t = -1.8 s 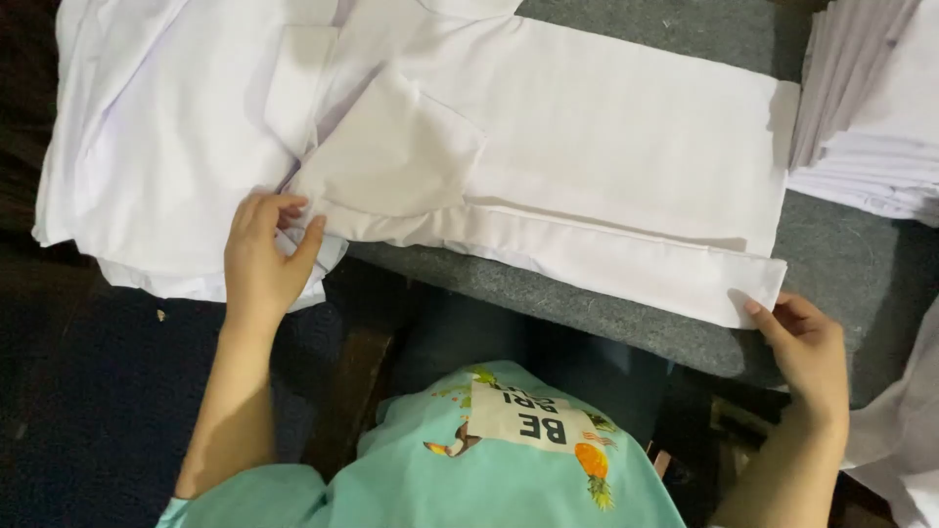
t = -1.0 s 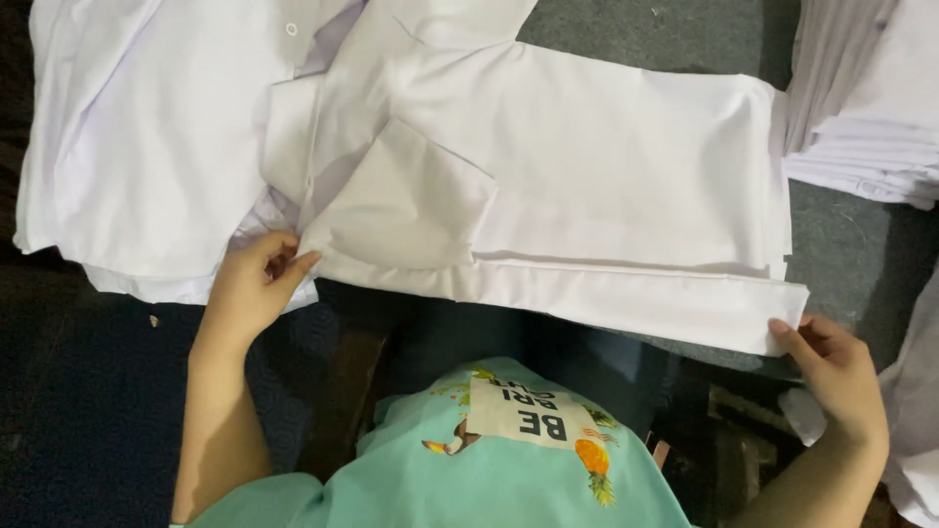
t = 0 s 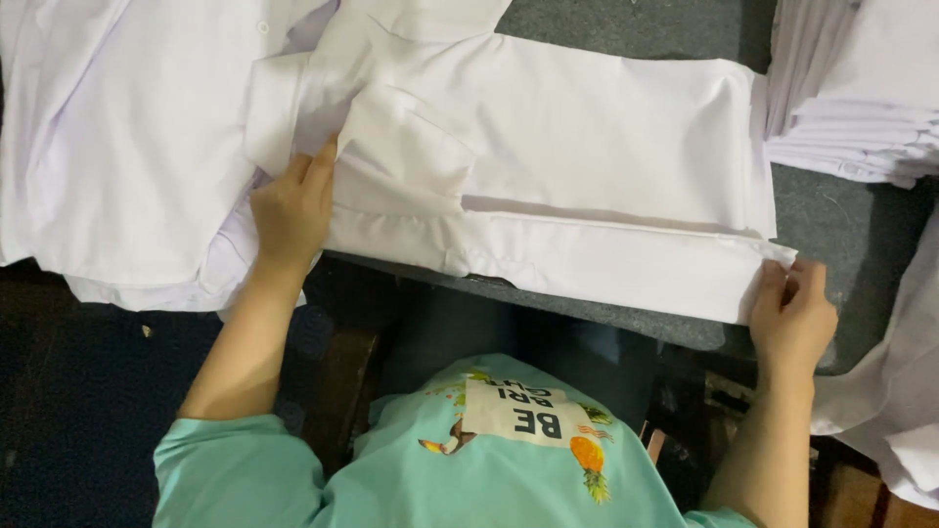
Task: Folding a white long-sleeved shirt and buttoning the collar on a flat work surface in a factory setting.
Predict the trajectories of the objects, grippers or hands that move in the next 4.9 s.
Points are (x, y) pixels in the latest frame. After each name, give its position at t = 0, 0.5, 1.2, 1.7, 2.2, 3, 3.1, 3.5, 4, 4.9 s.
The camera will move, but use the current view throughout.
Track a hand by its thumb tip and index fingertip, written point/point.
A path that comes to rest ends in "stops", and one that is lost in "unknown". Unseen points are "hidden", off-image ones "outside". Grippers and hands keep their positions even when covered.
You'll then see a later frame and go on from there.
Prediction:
white collared shirt with badge: (528, 173) (525, 164) (523, 158) (529, 170) (530, 170) (527, 169) (526, 171) (528, 169) (518, 160) (502, 132)
left hand: (319, 162)/(332, 137) (343, 129)/(319, 151) (344, 120)/(325, 132) (360, 144)/(336, 113) (475, 277)/(487, 245) (472, 278)/(470, 239) (456, 264)/(451, 231) (402, 236)/(388, 206) (317, 227)/(269, 191) (296, 197)/(282, 225)
right hand: (777, 267)/(786, 268) (760, 265)/(770, 269) (760, 255)/(770, 259) (760, 255)/(773, 261) (760, 256)/(776, 269) (771, 257)/(785, 261) (778, 261)/(793, 263) (682, 259)/(692, 247) (547, 120)/(547, 97) outside

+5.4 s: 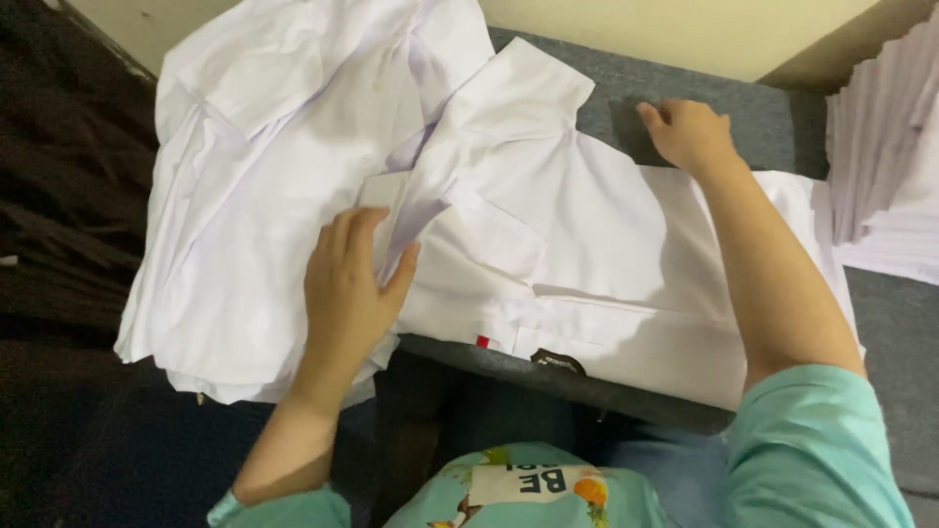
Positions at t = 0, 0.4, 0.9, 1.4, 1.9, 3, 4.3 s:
white collared shirt with badge: (587, 261) (601, 261) (588, 244) (615, 242) (593, 251) (603, 257) (589, 299)
left hand: (411, 245)/(385, 216) (475, 131)/(442, 117) (447, 83)/(424, 81) (442, 186)/(417, 191) (415, 305)/(407, 305) (394, 292)/(386, 296) (727, 401)/(718, 336)
right hand: (643, 105)/(665, 140) (791, 179)/(798, 170) (795, 194)/(790, 190) (840, 285)/(841, 288) (814, 368)/(836, 376) (822, 378)/(853, 374) (818, 281)/(847, 259)

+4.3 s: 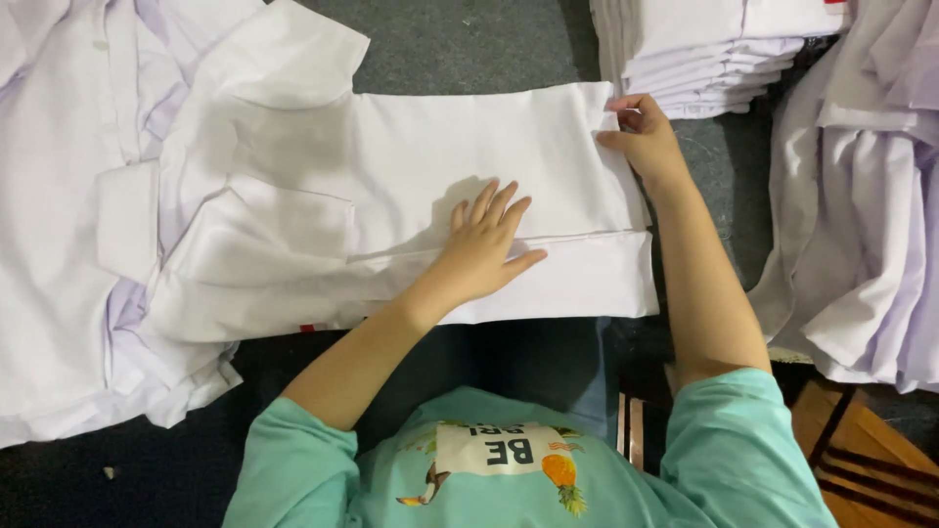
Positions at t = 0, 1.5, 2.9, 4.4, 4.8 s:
left hand: (542, 257)/(526, 204) (216, 302)/(188, 283) (361, 308)/(366, 321) (211, 194)/(201, 202) (217, 193)/(207, 199)
right hand: (602, 135)/(619, 108) (649, 162)/(665, 136) (624, 240)/(644, 227) (634, 234)/(648, 230) (634, 223)/(648, 219)

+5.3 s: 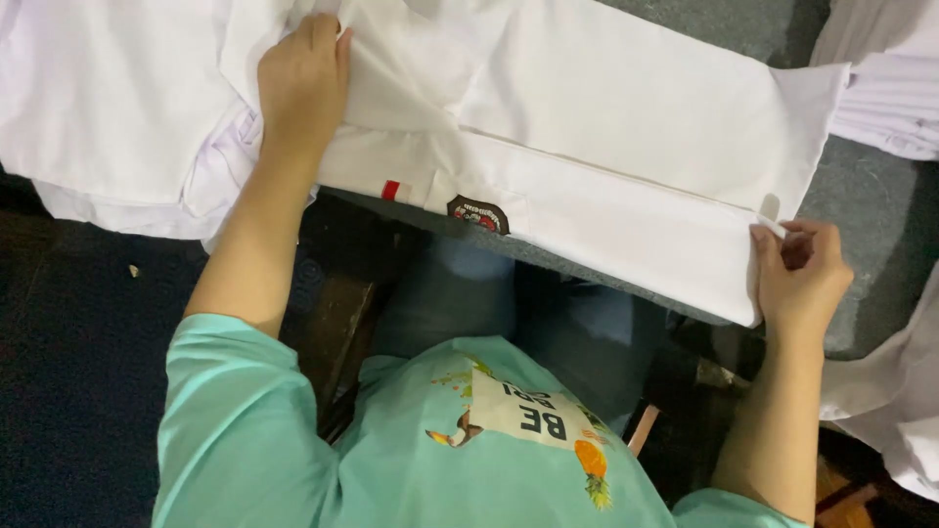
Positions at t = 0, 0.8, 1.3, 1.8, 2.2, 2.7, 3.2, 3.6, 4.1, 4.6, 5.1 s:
left hand: (345, 34)/(331, 38) (429, 197)/(440, 209) (445, 217)/(439, 212) (464, 230)/(463, 224) (461, 228)/(463, 227) (424, 209)/(417, 212) (382, 185)/(380, 185) (328, 168)/(324, 161) (314, 160)/(337, 166) (271, 162)/(277, 145) (261, 136)/(227, 111)
right hand: (763, 230)/(785, 230) (758, 313)/(780, 276) (765, 309)/(770, 298) (762, 310)/(765, 301) (763, 308)/(775, 300) (763, 307)/(761, 306) (760, 317)/(761, 317) (753, 322)/(754, 331) (754, 268)/(772, 263) (697, 119)/(710, 100) (422, 56)/(448, 44)

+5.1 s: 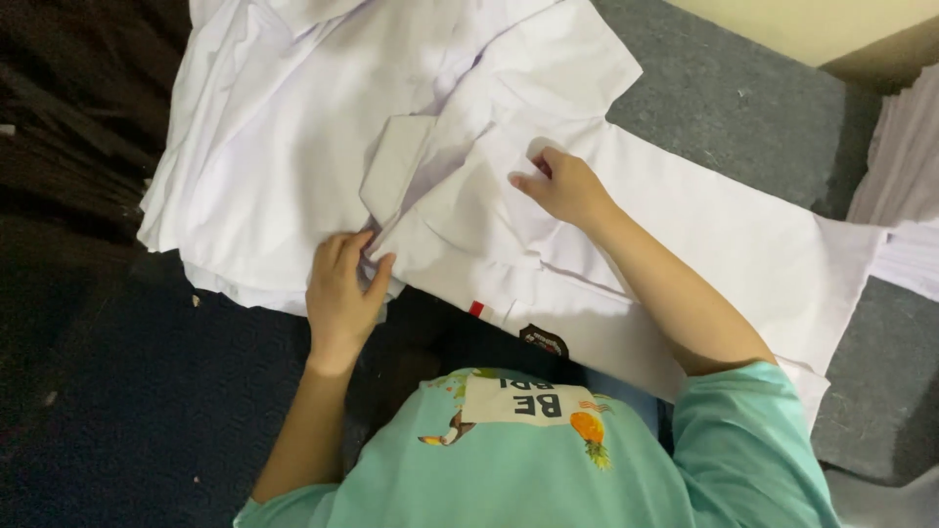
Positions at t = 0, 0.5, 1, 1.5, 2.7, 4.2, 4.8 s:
left hand: (392, 255)/(370, 235) (386, 262)/(377, 248) (358, 250)/(358, 246) (492, 253)/(484, 206) (504, 213)/(501, 221) (461, 236)/(475, 197) (499, 263)/(523, 222)
right hand: (516, 184)/(536, 172) (530, 157)/(536, 165) (522, 149)/(537, 154) (489, 243)/(477, 193) (536, 177)/(549, 168) (540, 277)/(543, 252) (530, 275)/(531, 241)

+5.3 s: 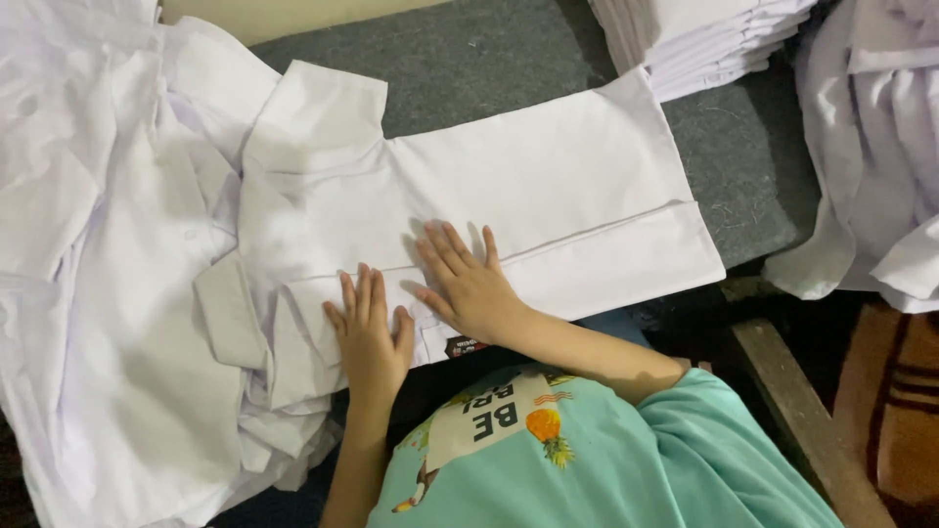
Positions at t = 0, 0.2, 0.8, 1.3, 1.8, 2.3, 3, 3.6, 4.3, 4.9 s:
white collared shirt with badge: (461, 235) (458, 234) (453, 240) (451, 245) (442, 253) (442, 247) (458, 237) (464, 253) (471, 277) (464, 273)
left hand: (402, 314)/(377, 273) (415, 324)/(380, 275) (424, 306)/(386, 271) (426, 334)/(372, 293) (356, 351)/(336, 319) (297, 350)/(291, 343) (294, 119)/(257, 113) (236, 236)/(235, 222) (286, 307)/(280, 273) (373, 366)/(382, 382)
right hand: (419, 293)/(417, 244) (399, 340)/(383, 288) (621, 207)/(636, 170) (421, 371)/(390, 330) (450, 334)/(419, 296) (696, 165)/(703, 138) (622, 86)/(612, 68) (672, 146)/(666, 142) (694, 176)/(711, 151) (660, 213)/(690, 205)

